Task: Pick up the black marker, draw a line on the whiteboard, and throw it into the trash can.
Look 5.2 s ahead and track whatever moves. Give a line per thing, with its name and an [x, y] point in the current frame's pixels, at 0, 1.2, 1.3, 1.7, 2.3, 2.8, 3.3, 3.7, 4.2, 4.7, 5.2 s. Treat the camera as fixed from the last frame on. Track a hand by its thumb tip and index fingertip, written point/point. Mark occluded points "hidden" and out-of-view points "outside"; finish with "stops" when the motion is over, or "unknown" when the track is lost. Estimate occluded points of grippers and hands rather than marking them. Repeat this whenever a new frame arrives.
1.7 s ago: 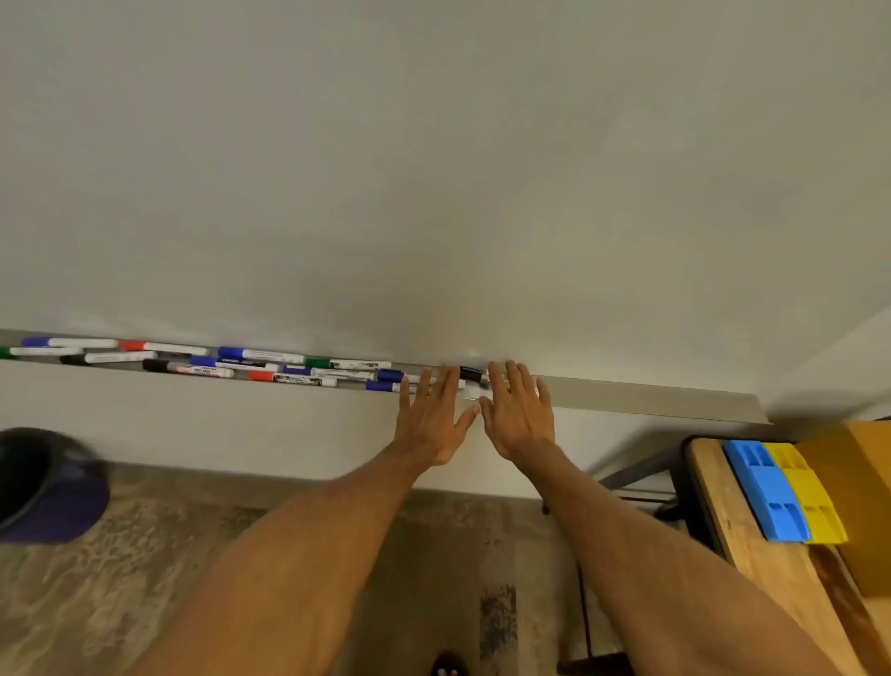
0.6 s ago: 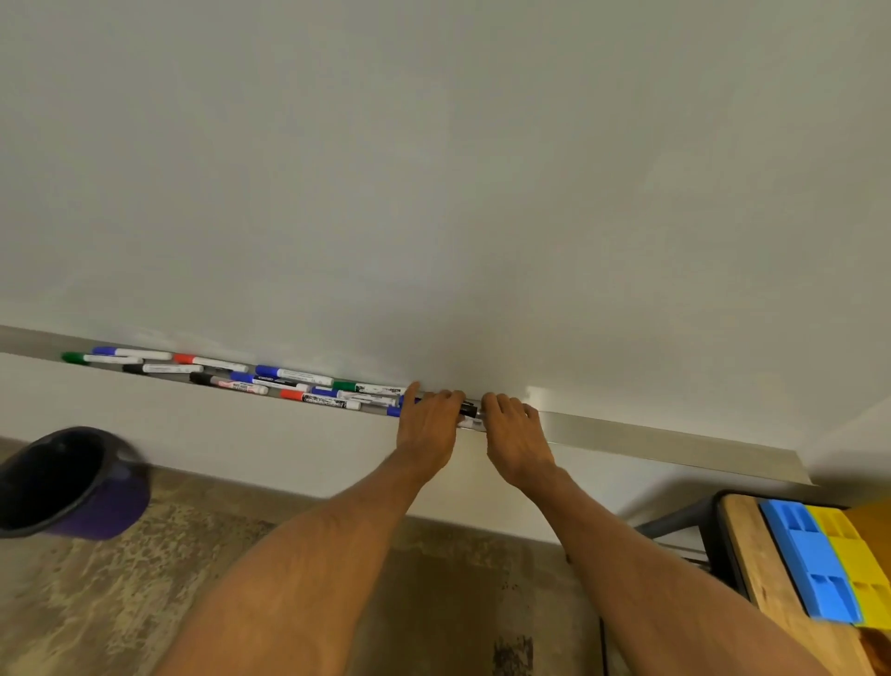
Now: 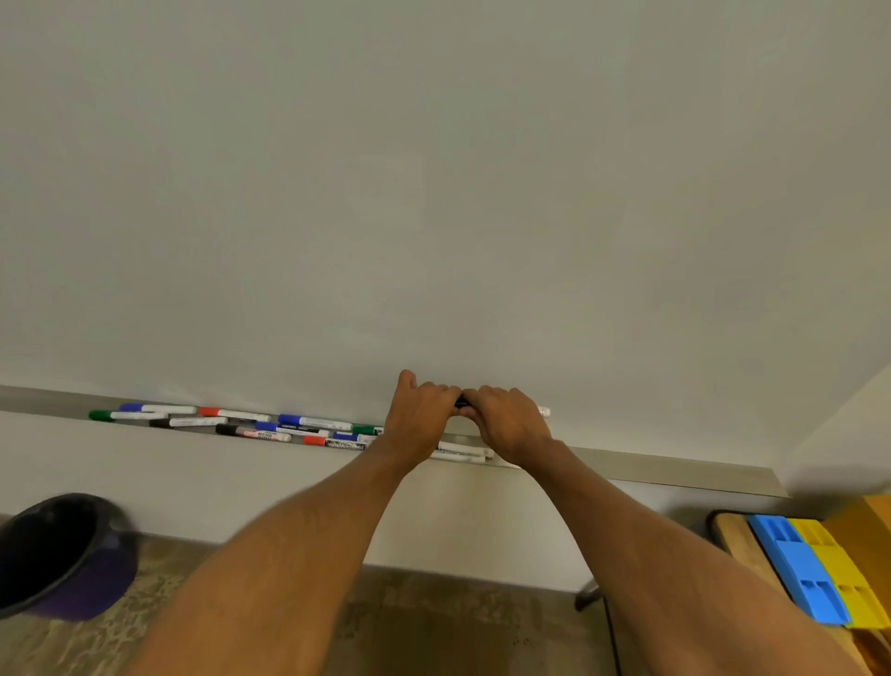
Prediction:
black marker: [498, 407] outside outside outside outside [594, 154] [461, 197] [297, 312] [116, 379] outside outside
left hand: [456, 398]/[453, 396] outside outside outside outside outside [346, 178]/[368, 110] [198, 361]/[217, 291] [32, 442]/[52, 375] outside outside
right hand: [457, 400]/[458, 395] outside outside outside outside [579, 135]/[585, 114] [474, 226]/[445, 185] [305, 321]/[285, 295] [126, 394]/[86, 382] outside outside

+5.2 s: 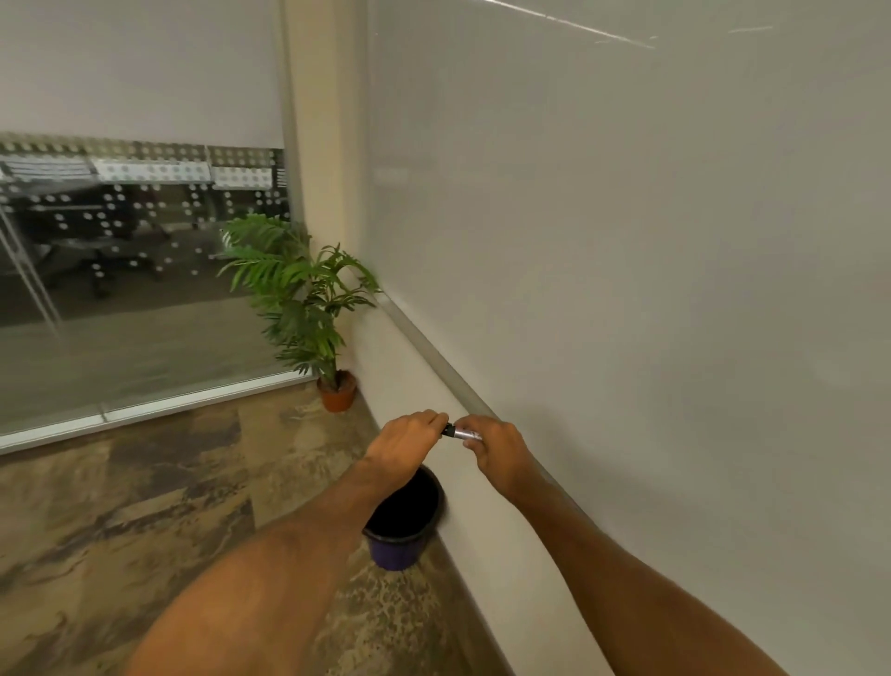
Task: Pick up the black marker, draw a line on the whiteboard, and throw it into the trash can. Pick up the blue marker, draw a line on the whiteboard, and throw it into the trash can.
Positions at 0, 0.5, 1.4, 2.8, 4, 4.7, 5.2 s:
black marker: [476, 436] [435, 394] [391, 455] [385, 453] hidden hidden hidden
left hand: [422, 436]/[441, 423] [420, 408]/[405, 372] [372, 460]/[364, 437] [374, 405]/[364, 385] [503, 412]/[510, 376] outside/[734, 618] outside
right hand: [469, 436]/[457, 421] [424, 402]/[421, 394] [387, 453]/[385, 448] [381, 411]/[390, 414] [500, 403]/[536, 398] outside outside

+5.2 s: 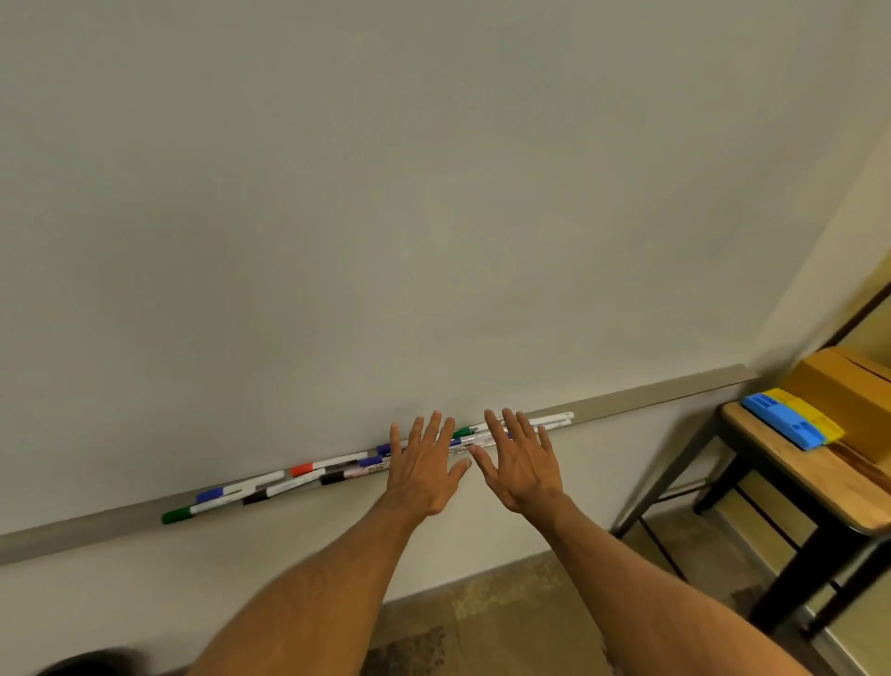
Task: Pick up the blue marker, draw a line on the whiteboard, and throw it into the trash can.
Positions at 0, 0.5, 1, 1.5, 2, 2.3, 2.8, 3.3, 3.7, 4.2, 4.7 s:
blue marker: [540, 421] [540, 421] [540, 421] [538, 416] [543, 412] [546, 400] [566, 370] [619, 248] [728, 45] outside [721, 59]
left hand: [471, 454]/[451, 411] [515, 438]/[500, 402] [531, 439]/[510, 411] [528, 446]/[503, 415] [521, 431]/[513, 412] [529, 414]/[519, 401] [531, 370]/[525, 371] [558, 285]/[565, 244] [661, 59]/[656, 5] [657, 0]/outside [652, 6]/outside
right hand: [475, 443]/[491, 407] [520, 424]/[534, 396] [534, 428]/[530, 407] [530, 432]/[523, 418] [531, 424]/[526, 416] [534, 411]/[524, 403] [545, 369]/[532, 359] [618, 247]/[612, 237] [733, 43]/[722, 32] outside [728, 32]/[727, 28]

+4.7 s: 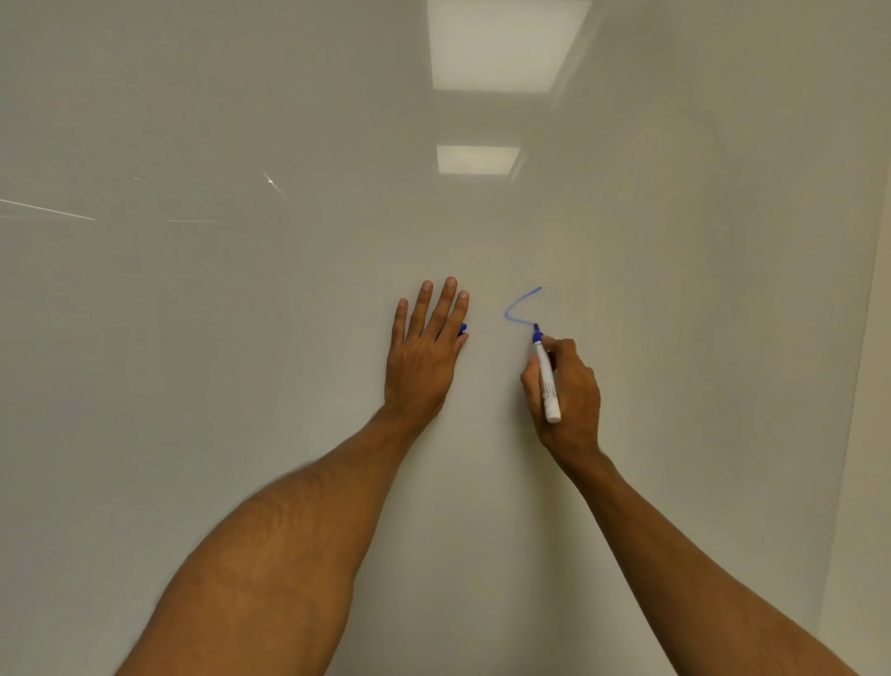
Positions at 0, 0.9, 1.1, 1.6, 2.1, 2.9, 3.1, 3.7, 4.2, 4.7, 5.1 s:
blue marker: [546, 375] [496, 465] [463, 477] [354, 593] [228, 652] outside outside outside outside outside outside
left hand: [459, 332]/[454, 293] [444, 435]/[440, 400] [415, 498]/[402, 449] [301, 600]/[294, 538] outside/[146, 610] outside outside outside outside outside outside
right hand: [530, 357]/[539, 352] [501, 475]/[484, 441] [457, 491]/[447, 468] [343, 606]/[330, 585] outside/[174, 664] outside outside outside outside outside outside

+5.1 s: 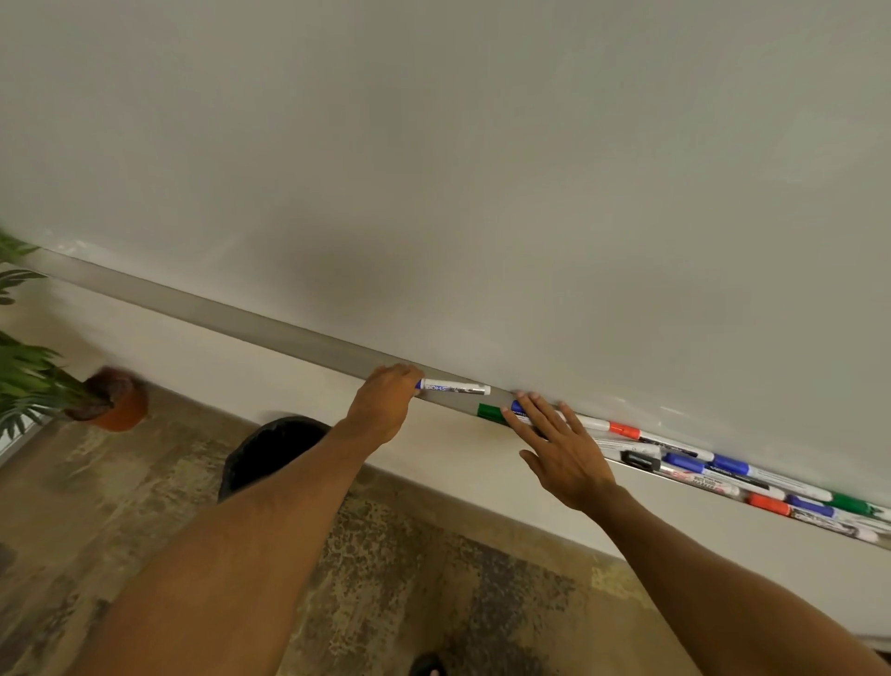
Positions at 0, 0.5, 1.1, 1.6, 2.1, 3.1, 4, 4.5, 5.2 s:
blue marker: [447, 386] [466, 392] [464, 392] [440, 394] [430, 395] [438, 399] stops
left hand: [418, 386]/[418, 382] [438, 391]/[436, 393] [437, 389]/[434, 391] [414, 389]/[416, 378] [418, 394]/[416, 376] [803, 546]/[766, 476] outside outside outside
right hand: [525, 450]/[514, 406] [581, 457]/[571, 423] [581, 462]/[579, 421] [459, 403]/[445, 385] [449, 396]/[450, 381] [833, 564]/[833, 502] outside outside outside

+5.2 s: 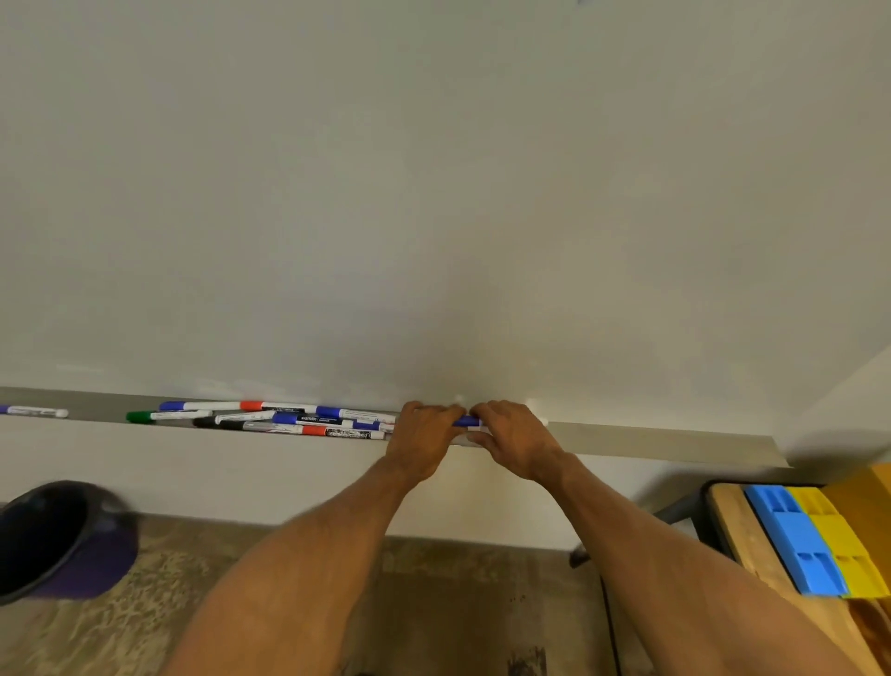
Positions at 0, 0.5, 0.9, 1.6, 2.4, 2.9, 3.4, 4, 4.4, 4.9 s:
blue marker: [498, 422] [513, 383] [533, 319] outside outside [581, 41] [501, 167] [352, 267] [274, 308] [224, 325]
left hand: [465, 422]/[465, 414] [460, 375]/[458, 362] [441, 334]/[445, 288] outside outside outside outside [267, 272]/[266, 225] [234, 346]/[234, 294] [178, 344]/[179, 329]
right hand: [470, 427]/[473, 417] [465, 379]/[466, 365] [499, 315]/[507, 307] outside outside [567, 7]/[580, 3] [498, 184]/[473, 120] [334, 273]/[326, 243] [255, 315]/[240, 295] [203, 332]/[179, 326]

